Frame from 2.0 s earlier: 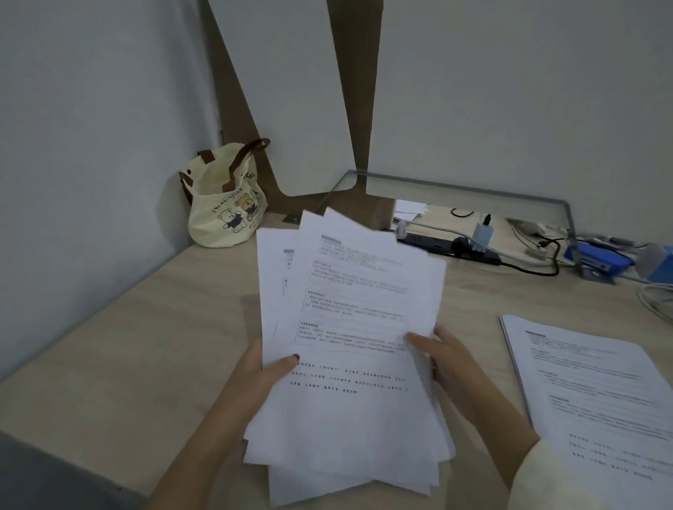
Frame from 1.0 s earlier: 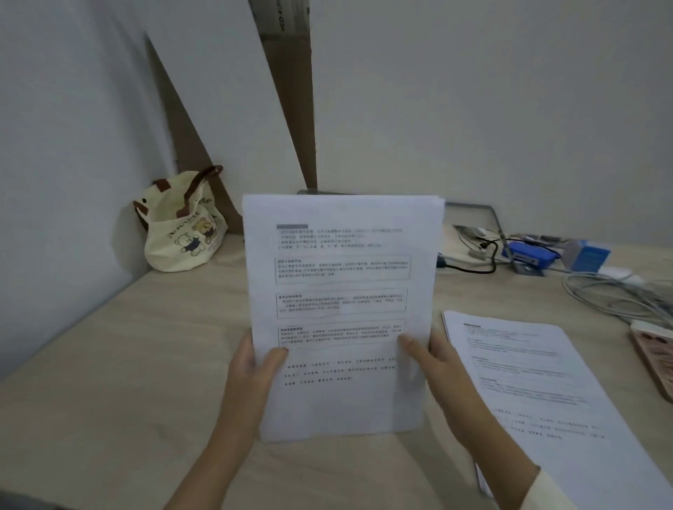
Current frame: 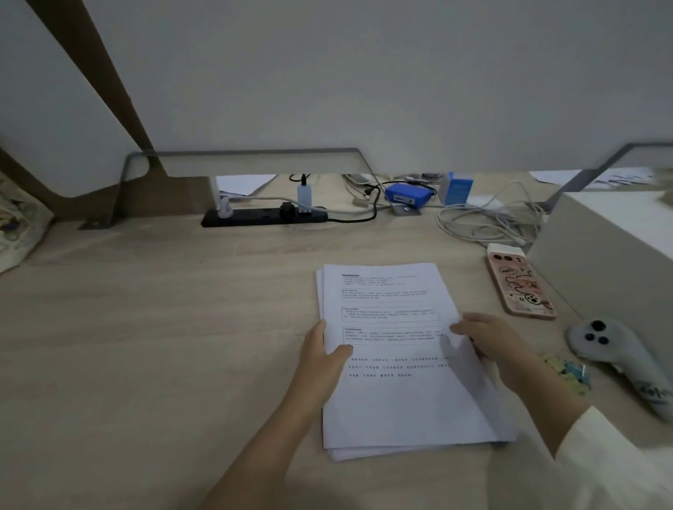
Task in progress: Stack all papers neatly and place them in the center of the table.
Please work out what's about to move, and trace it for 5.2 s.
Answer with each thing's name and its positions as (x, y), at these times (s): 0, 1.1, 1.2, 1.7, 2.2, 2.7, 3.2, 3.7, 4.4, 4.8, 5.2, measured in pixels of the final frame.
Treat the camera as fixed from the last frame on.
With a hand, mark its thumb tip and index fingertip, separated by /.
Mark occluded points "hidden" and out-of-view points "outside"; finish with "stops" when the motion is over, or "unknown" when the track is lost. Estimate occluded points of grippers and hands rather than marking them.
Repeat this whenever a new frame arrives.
stack of printed papers: (400, 352) (263, 281) (260, 272) (260, 275) (273, 279) (267, 292) (237, 257) (261, 343) (260, 340) (250, 318) (217, 248)
left hand: (360, 344)/(341, 315) (188, 285)/(170, 246) (183, 281)/(166, 244) (181, 315)/(177, 281) (190, 319)/(184, 277) (317, 185)/(309, 154) (131, 109)/(156, 115) (125, 383)/(177, 333) (121, 401)/(172, 351) (151, 277)/(178, 281) (100, 213)/(127, 208)
right hand: (454, 333)/(451, 336) (312, 289)/(308, 262) (316, 276)/(305, 251) (316, 296)/(302, 269) (314, 311)/(307, 293) (311, 317)/(305, 297) (393, 298)/(383, 289) (358, 347)/(350, 319) (351, 355)/(344, 332) (359, 324)/(345, 306) (405, 238)/(385, 221)

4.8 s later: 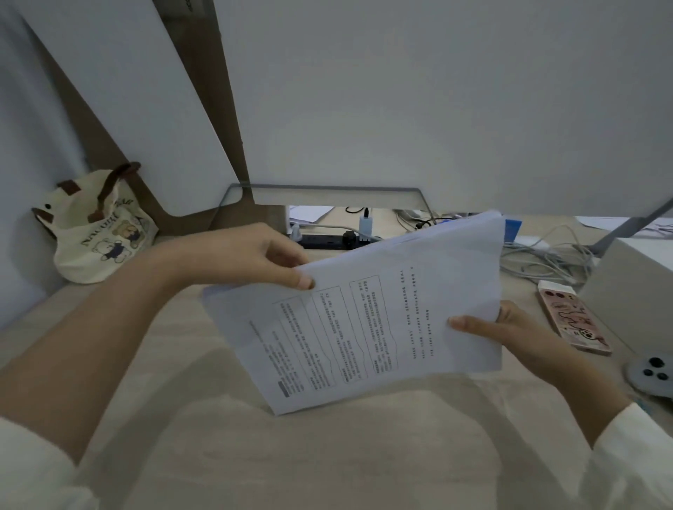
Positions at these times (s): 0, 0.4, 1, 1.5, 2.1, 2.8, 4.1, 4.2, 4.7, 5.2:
stack of printed papers: (373, 315) (367, 261) (361, 297) (367, 288) (357, 367) (359, 368) stops
left hand: (317, 278)/(329, 283) (293, 232)/(310, 230) (293, 345)/(297, 316) (294, 357)/(300, 338) (308, 378)/(318, 375) (307, 382)/(313, 381) (356, 419)/(359, 397) (358, 422)/(356, 400) (313, 427)/(315, 394) (309, 426)/(315, 390)
right hand: (457, 328)/(436, 316) (513, 262)/(482, 250) (409, 336)/(400, 315) (418, 349)/(407, 330) (410, 376)/(403, 380) (410, 416)/(397, 411) (428, 418)/(418, 401) (433, 419)/(431, 399) (445, 426)/(429, 403) (435, 441)/(426, 402)

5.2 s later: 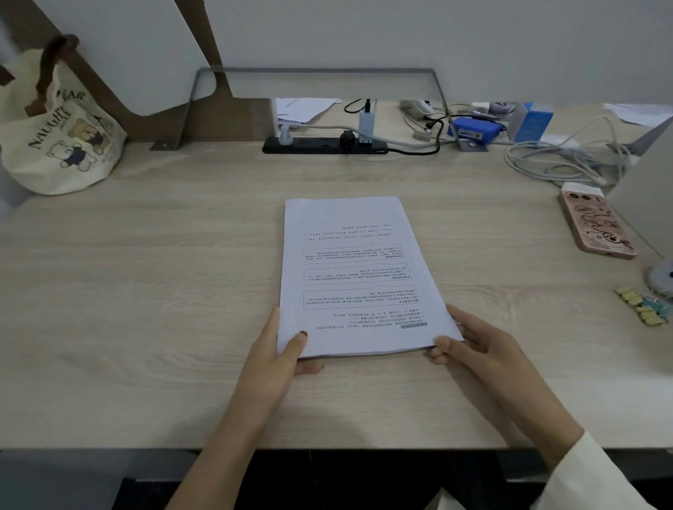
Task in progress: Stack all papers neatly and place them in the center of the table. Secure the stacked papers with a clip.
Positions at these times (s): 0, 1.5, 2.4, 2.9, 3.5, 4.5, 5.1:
stack of printed papers: (357, 273) (354, 268) (376, 266) (386, 262) stops
yellow binder clip: (651, 317) (651, 317) (635, 312) (628, 309) (625, 307) (420, 337) (421, 328)
left hand: (300, 331)/(307, 297) (368, 308)/(358, 279) (406, 300)/(392, 273) (412, 295)/(403, 272) (409, 297)/(400, 273) (412, 289)/(422, 324) (411, 284)/(422, 295)
right hand: (434, 343)/(427, 306) (440, 317)/(429, 306) (594, 307)/(589, 293) (614, 318)/(631, 299) (655, 315)/(617, 304) (414, 339)/(420, 348) (410, 333)/(427, 370)

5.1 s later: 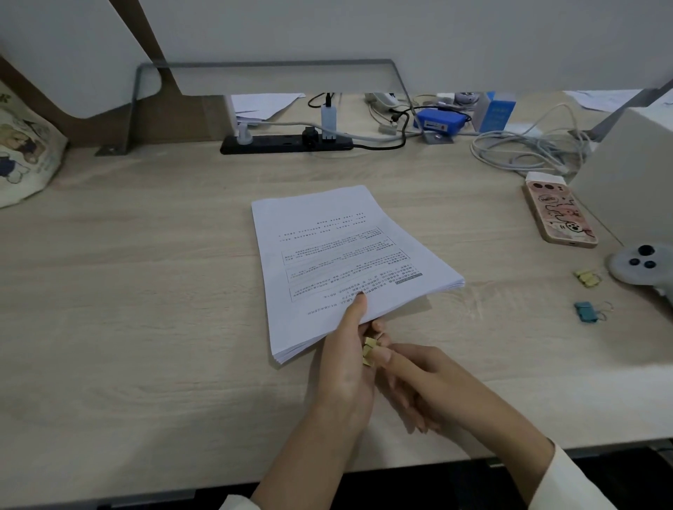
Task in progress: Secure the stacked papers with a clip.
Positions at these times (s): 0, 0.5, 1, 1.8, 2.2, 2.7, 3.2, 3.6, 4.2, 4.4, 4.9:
yellow binder clip: (370, 350) (387, 345) (403, 328) (425, 308) (441, 303) (443, 305) (447, 305) (448, 304) (437, 310) (439, 315) (441, 303)
teal binder clip: (586, 311) (586, 311) (586, 311) (586, 311) (586, 311) (586, 311) (586, 311) (556, 311) (438, 299) (427, 305) (460, 311)
left hand: (371, 292)/(382, 304) (370, 297)/(382, 295) (369, 300)/(368, 282) (374, 302)/(373, 283) (374, 301)/(372, 283) (375, 302)/(378, 288) (372, 303)/(371, 285) (374, 302)/(371, 284) (372, 303)/(366, 282) (372, 305)/(364, 283) (355, 307)/(352, 289)
right hand: (369, 347)/(389, 385) (389, 346)/(420, 378) (408, 328)/(436, 368) (429, 306)/(442, 348) (447, 303)/(453, 342) (449, 301)/(449, 340) (594, 287)/(625, 302) (548, 296)/(549, 315) (438, 281)/(417, 294) (430, 284)/(411, 294) (490, 285)/(480, 316)

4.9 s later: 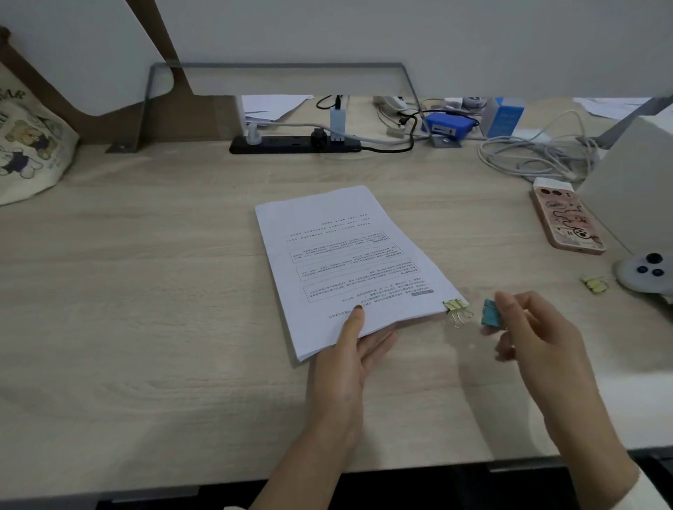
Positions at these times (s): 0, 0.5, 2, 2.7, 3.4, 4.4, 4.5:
teal binder clip: (491, 313) hidden (390, 322) (383, 320) (404, 313) (384, 338) (381, 341)
yellow binder clip: (595, 285) (595, 285) (595, 285) (595, 285) hidden (332, 367) (326, 371)
left hand: (365, 309)/(361, 290) (355, 305)/(371, 325) (373, 309)/(371, 290) (375, 311)/(380, 299) (372, 304)/(372, 291) (328, 321)/(348, 343) (326, 320)/(347, 342)
right hand: (500, 289)/(490, 320) (352, 329)/(368, 344) (401, 311)/(424, 355) (397, 307)/(405, 356) (577, 282)/(577, 277) (352, 347)/(355, 372) (345, 353)/(352, 385)

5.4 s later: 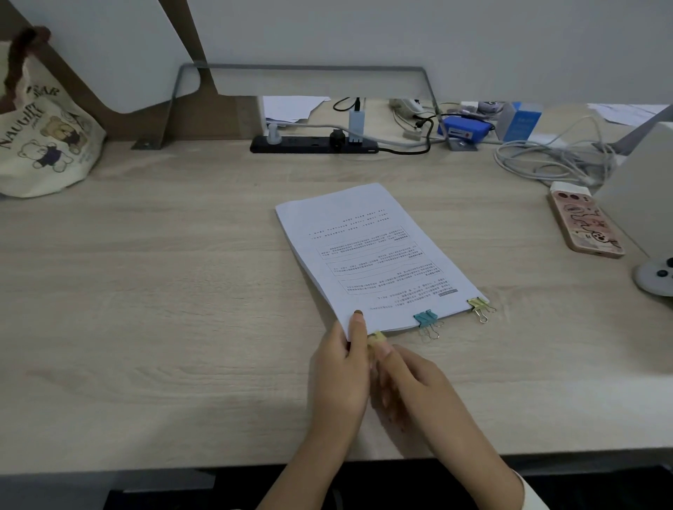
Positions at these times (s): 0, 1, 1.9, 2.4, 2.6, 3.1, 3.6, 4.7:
stack of printed papers: (371, 258) (378, 264) (378, 264) (378, 264) (378, 264) (382, 266) (368, 289) (327, 287)
yellow binder clip: (477, 304) (490, 297) (491, 297) (491, 296) (491, 296) (496, 283) (410, 200) (272, 197)
teal binder clip: (425, 319) (445, 313) (449, 315) (451, 314) (450, 314) (466, 306) (442, 230) (319, 199)
yellow binder clip: (376, 339) (405, 351) (397, 351) (390, 346) (389, 347) (419, 350) (489, 268) (366, 198)
left hand: (358, 307)/(373, 337) (395, 321)/(397, 286) (392, 334)/(402, 282) (396, 336)/(403, 324) (393, 336)/(402, 326) (366, 318)/(383, 327) (350, 282)/(339, 243) (296, 290)/(282, 270)
right hand: (374, 336)/(379, 388) (417, 340)/(418, 384) (406, 346)/(406, 386) (399, 341)/(390, 383) (398, 341)/(382, 379) (432, 319)/(417, 311) (498, 262)/(505, 250) (331, 230)/(334, 207)

